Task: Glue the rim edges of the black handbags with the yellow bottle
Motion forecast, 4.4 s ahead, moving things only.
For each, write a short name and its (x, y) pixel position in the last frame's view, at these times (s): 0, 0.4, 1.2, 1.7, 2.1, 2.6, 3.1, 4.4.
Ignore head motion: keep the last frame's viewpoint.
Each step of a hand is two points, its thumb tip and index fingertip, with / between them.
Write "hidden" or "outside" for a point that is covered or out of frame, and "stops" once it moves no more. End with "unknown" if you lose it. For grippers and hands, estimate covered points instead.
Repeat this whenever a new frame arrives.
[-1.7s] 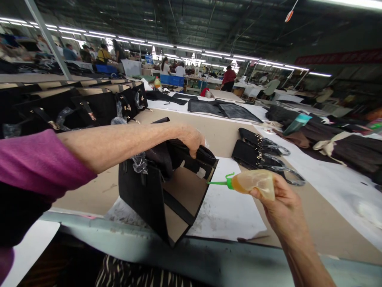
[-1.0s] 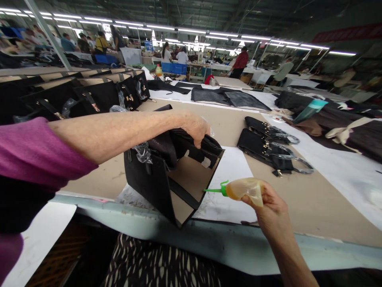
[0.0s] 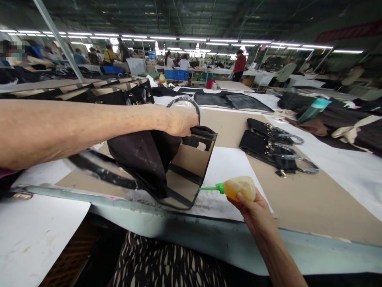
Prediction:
yellow glue bottle with green nozzle: (238, 189) (226, 176) (224, 175) (223, 183) (221, 188) (220, 200) (218, 214) (220, 234)
black handbag with tan interior: (166, 178) (159, 184) (155, 194) (153, 197) (153, 198) (153, 197) (152, 197) (155, 193)
right hand: (237, 192)/(239, 182) (226, 178)/(230, 170) (223, 176)/(228, 169) (222, 184)/(225, 176) (221, 189)/(224, 182) (218, 202)/(220, 193) (216, 219)/(218, 205) (218, 236)/(221, 224)

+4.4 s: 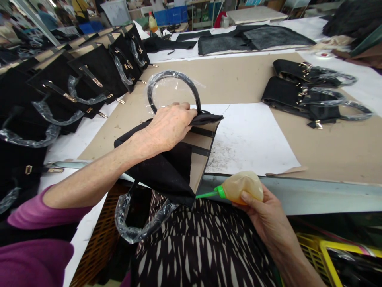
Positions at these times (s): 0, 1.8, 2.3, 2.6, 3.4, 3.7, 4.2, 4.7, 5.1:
yellow glue bottle with green nozzle: (242, 189) hidden hidden hidden (380, 45) (276, 3) (266, 25) (263, 26) (268, 22)
black handbag with tan interior: (168, 158) (174, 88) (182, 118) (177, 118) (180, 122) (185, 122) (197, 128) (200, 127) (201, 124)
left hand: (189, 123)/(190, 122) (214, 103)/(214, 104) (212, 163)/(211, 162) (232, 109)/(219, 103) (172, 117)/(184, 118) (169, 100)/(157, 87) (182, 99)/(166, 95) (174, 97)/(167, 90) (169, 88)/(172, 94)

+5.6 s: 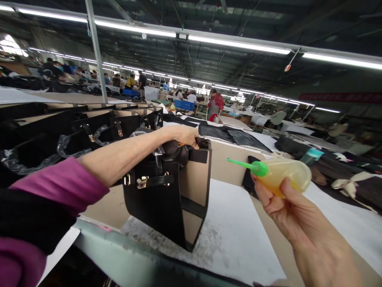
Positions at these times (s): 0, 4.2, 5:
yellow glue bottle with green nozzle: (284, 175) (233, 239) (235, 234)
black handbag with tan interior: (169, 194) (168, 214) (178, 187)
left hand: (196, 149)/(194, 149) (202, 190)/(203, 189) (202, 170)/(203, 170)
right hand: (273, 177)/(274, 163) (230, 244)/(235, 232) (236, 234)/(235, 225)

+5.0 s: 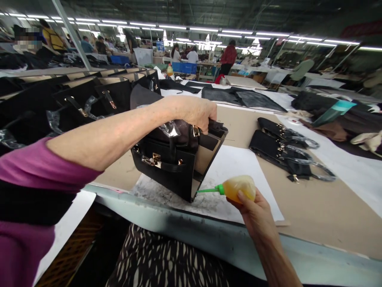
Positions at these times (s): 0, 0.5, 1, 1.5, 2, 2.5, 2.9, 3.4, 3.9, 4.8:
yellow glue bottle with green nozzle: (238, 190) (230, 171) (228, 168) (224, 174) (223, 180) (218, 186) (217, 191) (217, 200) (222, 205) (219, 205)
black handbag with tan interior: (176, 151) (161, 152) (160, 156) (154, 162) (146, 171) (144, 177) (144, 178) stops
left hand: (203, 132)/(204, 132) (190, 147)/(191, 145) (191, 154)/(189, 152) (184, 163)/(183, 162) (173, 181)/(177, 177) (161, 200)/(174, 189) (164, 195)/(174, 187) (165, 188)/(173, 185) stops
right hand: (239, 190)/(239, 182) (230, 173)/(239, 164) (226, 168)/(234, 163) (222, 175)/(229, 168) (221, 180)/(228, 174) (218, 186)/(225, 180) (217, 192)/(224, 184) (216, 200)/(222, 191) (221, 205)/(226, 194) (218, 205)/(223, 194)

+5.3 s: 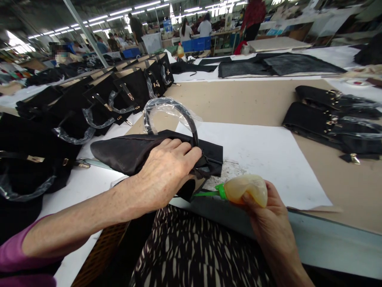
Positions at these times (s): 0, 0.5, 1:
right hand: (245, 191)/(252, 182) (240, 185)/(248, 178) (239, 190)/(244, 179)

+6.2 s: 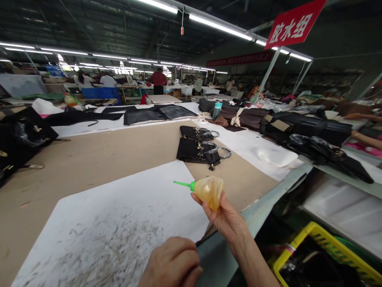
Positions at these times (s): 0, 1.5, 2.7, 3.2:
yellow glue bottle with green nozzle: (208, 191) (244, 176) (225, 170) (226, 167)
right hand: (221, 192)/(207, 184) (247, 175)/(245, 176) (229, 174)/(226, 165) (230, 168)/(232, 161)

